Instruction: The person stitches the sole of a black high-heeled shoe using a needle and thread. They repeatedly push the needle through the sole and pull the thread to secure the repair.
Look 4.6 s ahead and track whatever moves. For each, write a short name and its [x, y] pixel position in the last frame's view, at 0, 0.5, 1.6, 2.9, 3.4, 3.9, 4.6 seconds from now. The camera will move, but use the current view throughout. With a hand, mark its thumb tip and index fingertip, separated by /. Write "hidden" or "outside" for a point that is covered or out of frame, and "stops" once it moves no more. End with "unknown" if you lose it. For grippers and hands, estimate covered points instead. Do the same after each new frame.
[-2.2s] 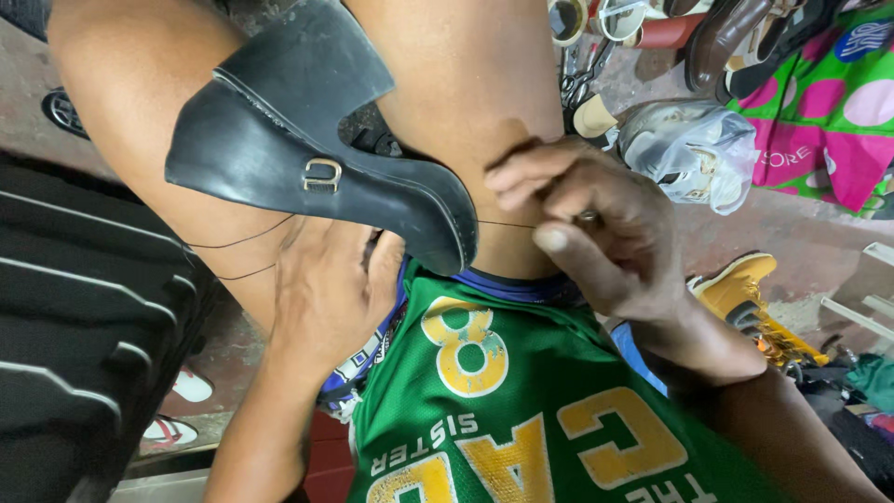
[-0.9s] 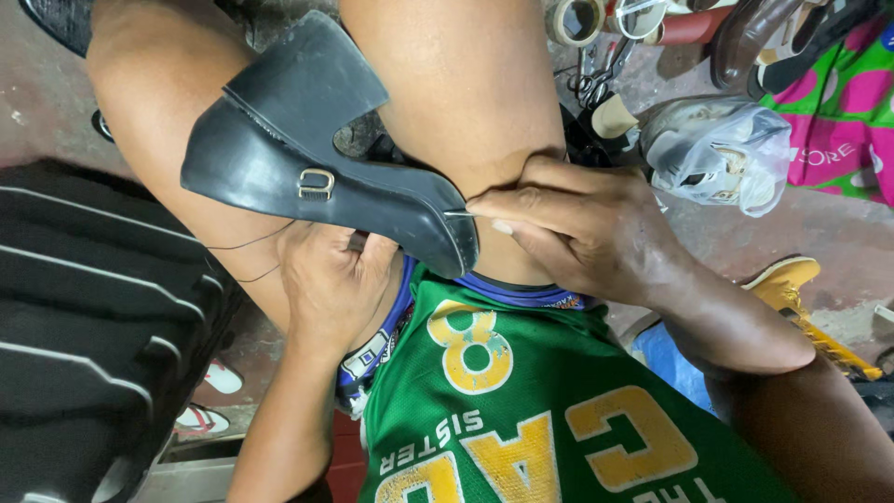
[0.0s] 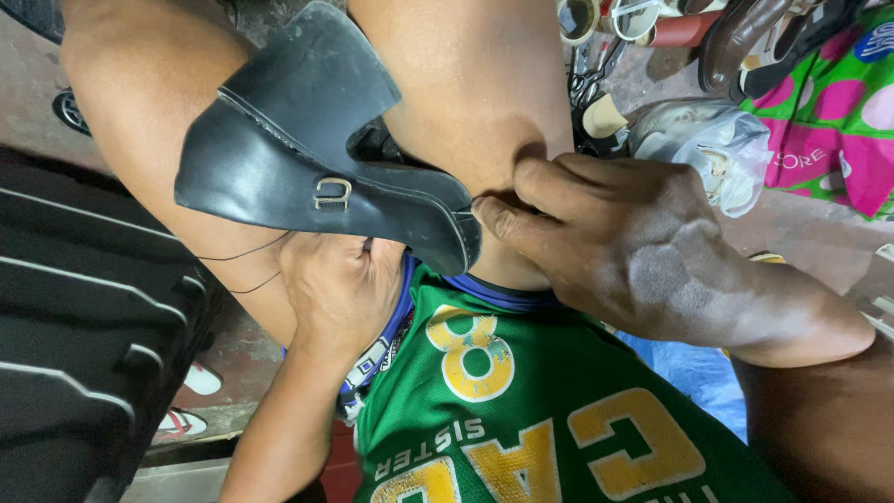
black high-heeled shoe with buckle: [319, 154] [317, 152] [325, 151] [336, 144] [315, 148] [304, 149] [302, 168]
stitching awl with yellowish handle: [475, 212] [476, 210] [467, 209] [470, 207] [526, 157] [601, 178] [599, 213]
black thread: [246, 251] [251, 246] [286, 272] [259, 240] [264, 241] [504, 196] [507, 234]
left hand: [403, 211]/[397, 210] [403, 253]/[404, 218] [201, 276]/[211, 290] [405, 231]/[388, 251] [407, 230]/[392, 250] [495, 251]/[469, 228] [448, 268]/[444, 195]
right hand: [554, 244]/[492, 207] [537, 206]/[494, 195] [473, 214]/[497, 198] [501, 214]/[492, 197] [485, 202]/[566, 144] [547, 209]/[631, 165] [540, 242]/[549, 230]

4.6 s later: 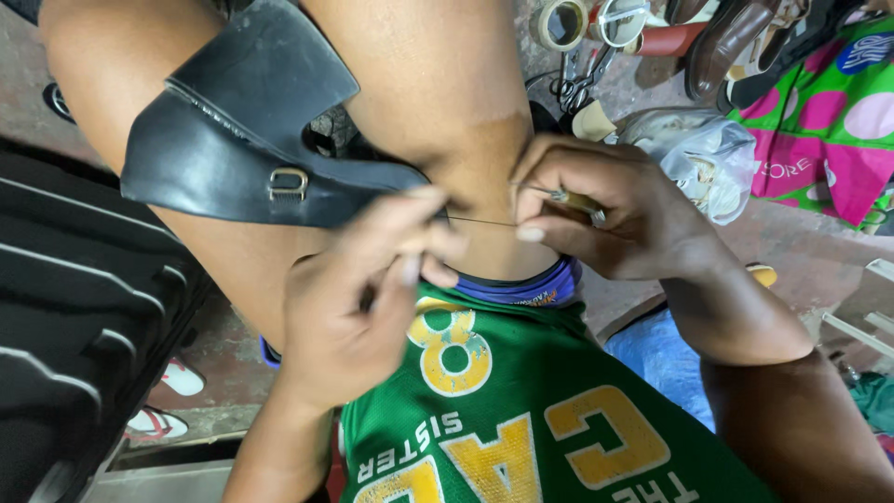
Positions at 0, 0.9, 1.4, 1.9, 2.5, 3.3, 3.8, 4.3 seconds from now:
black high-heeled shoe with buckle: [272, 147] [290, 146] [296, 136] [311, 141] [311, 145] [311, 144] [317, 140] [304, 132]
stitching awl with yellowish handle: [573, 201] [667, 155] [516, 231] [491, 219] [496, 222] [457, 181] [459, 179] [458, 190]
black thread: [482, 221] [492, 140] [498, 137] [291, 243] [512, 132] [245, 231] [275, 235] [236, 236]
left hand: [423, 254]/[417, 177] [483, 242]/[393, 119] [359, 224]/[357, 197] [201, 229]/[201, 299] [378, 225]/[372, 206] [373, 240]/[365, 212] [185, 241]/[189, 248] [372, 220]/[360, 211]
right hand: [516, 231]/[525, 218] [651, 139]/[650, 90] [477, 280]/[482, 187] [425, 248]/[449, 181] [458, 275]/[473, 150] [436, 250]/[465, 169] [434, 246]/[472, 175] [443, 243]/[479, 193]

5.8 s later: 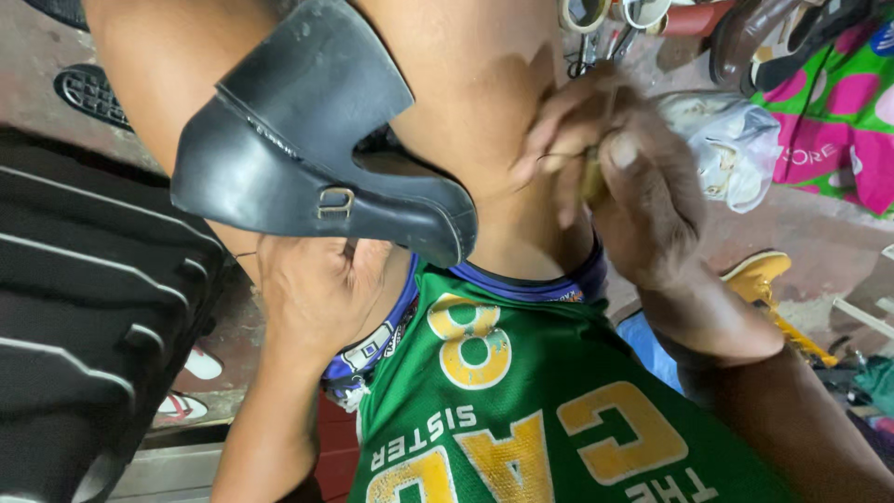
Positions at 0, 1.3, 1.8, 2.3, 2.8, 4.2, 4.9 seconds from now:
black high-heeled shoe with buckle: [316, 156] [311, 159] [313, 162] [334, 141] [346, 124] [315, 146] [326, 163]
stitching awl with yellowish handle: [590, 162] [454, 195] [434, 205] [497, 184] [507, 178] [566, 120] hidden
black thread: [503, 189] [256, 252] [250, 251] [281, 255] [313, 243] [491, 168] [468, 243]
left hand: [394, 225]/[387, 213] [421, 256]/[387, 212] [428, 236]/[377, 197] [242, 273]/[213, 265] [266, 259]/[293, 258] [372, 240]/[351, 234] [433, 242]/[431, 222]
right hand: [631, 148]/[582, 176] [508, 216]/[471, 190] [459, 208]/[452, 200] [461, 199]/[480, 185] [470, 195]/[478, 180] [521, 147]/[592, 112] [493, 244]/[495, 206]

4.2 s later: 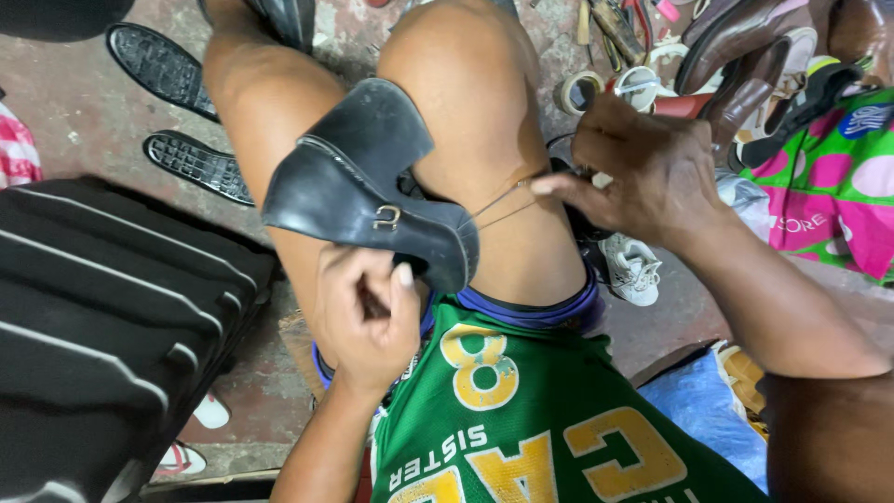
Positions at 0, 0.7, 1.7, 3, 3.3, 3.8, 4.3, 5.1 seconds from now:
black high-heeled shoe with buckle: [366, 187] [376, 198] [443, 201] [424, 177] [397, 186] [366, 200] [344, 196] [346, 205]
stitching awl with yellowish handle: [564, 170] hidden hidden [523, 216] [512, 210] [508, 214] [502, 221] [500, 185]
black thread: [503, 207] [483, 267] [553, 229] [341, 277] [305, 264] [480, 225] [463, 236] hidden
left hand: [405, 262]/[389, 256] [455, 264]/[453, 247] [551, 315]/[524, 213] [268, 261]/[265, 297] [394, 273]/[388, 271] [400, 267]/[390, 288] [403, 252]/[387, 231] [411, 282]/[393, 250]
right hand: [528, 191]/[586, 164] [504, 269]/[506, 238] [429, 260]/[422, 220] [477, 250]/[488, 195] [477, 246]/[485, 193] [506, 285]/[501, 200] [465, 230]/[479, 235] [523, 195]/[513, 189]

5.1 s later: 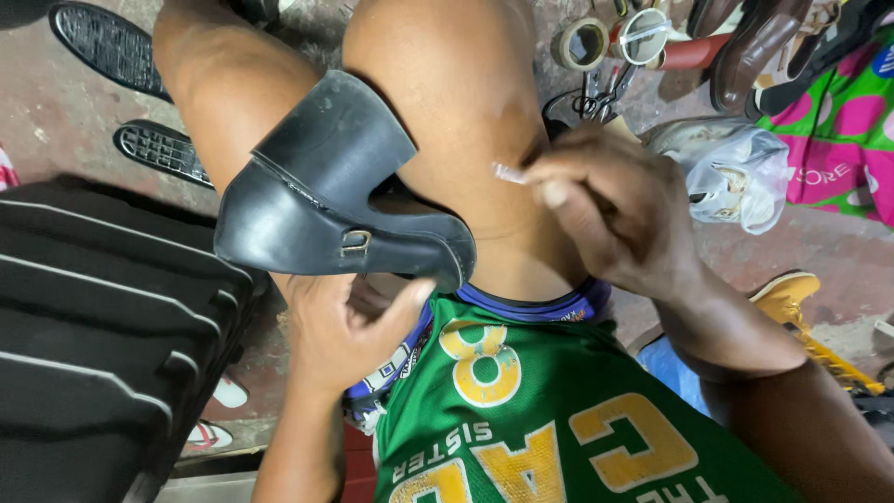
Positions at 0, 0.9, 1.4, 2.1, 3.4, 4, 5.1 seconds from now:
black high-heeled shoe with buckle: [338, 207] [330, 194] [342, 204] [343, 199] [344, 184] [347, 197] [327, 196]
stitching awl with yellowish handle: [517, 176] [447, 223] [446, 231] [479, 217] [442, 218] [475, 204] [553, 214]
black thread: hidden hidden hidden [329, 290] hidden hidden [477, 223]
left hand: [418, 288]/[395, 255] [398, 258]/[375, 232] [413, 261]/[383, 233] [244, 283]/[265, 309] [394, 249]/[378, 263] [400, 251]/[400, 251] [471, 256]/[458, 243]
right hand: [546, 188]/[533, 180] [502, 236]/[461, 211] [494, 235]/[462, 218] [451, 232]/[474, 209] [446, 226]/[466, 210] [458, 225]/[510, 184] [498, 252]/[552, 209]

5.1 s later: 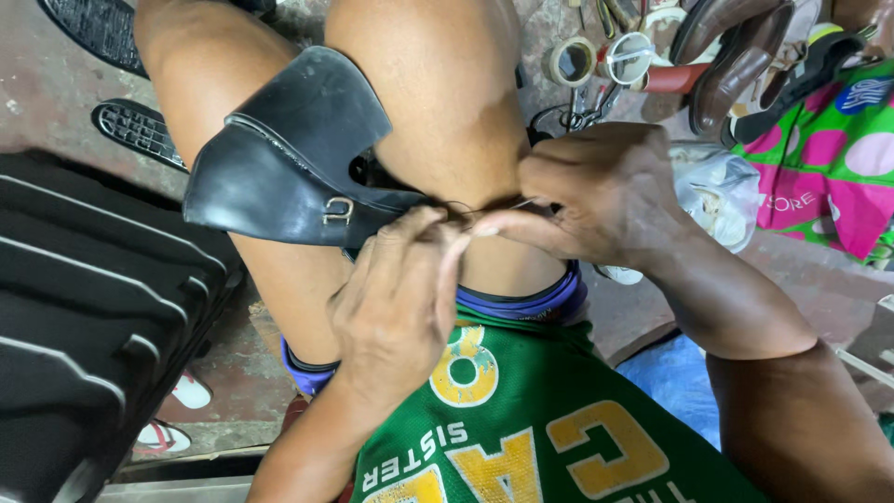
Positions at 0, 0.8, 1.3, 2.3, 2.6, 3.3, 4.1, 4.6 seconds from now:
black high-heeled shoe with buckle: [310, 173] [306, 173] [304, 172] [321, 170] [314, 178] [312, 186] [328, 190] [327, 180]
stitching awl with yellowish handle: [536, 204] [488, 231] [480, 229] [464, 226] [455, 224] [515, 229] [448, 219] [515, 121]
black thread: [461, 210] [424, 266] [475, 177] [496, 142] [299, 264] [485, 158] [511, 151] [478, 177]
left hand: [455, 241]/[442, 227] [460, 256]/[419, 168] [466, 258]/[385, 176] [334, 255]/[313, 295] [227, 270]/[232, 293] [372, 242]/[367, 228] [395, 245]/[375, 216] [380, 237]/[362, 219]
right hand: [481, 241]/[536, 199] [466, 256]/[461, 233] [758, 26]/[757, 11] [408, 274]/[427, 193] [404, 266]/[415, 188] [471, 278]/[462, 156] [417, 226]/[435, 231] [512, 151]/[498, 155]

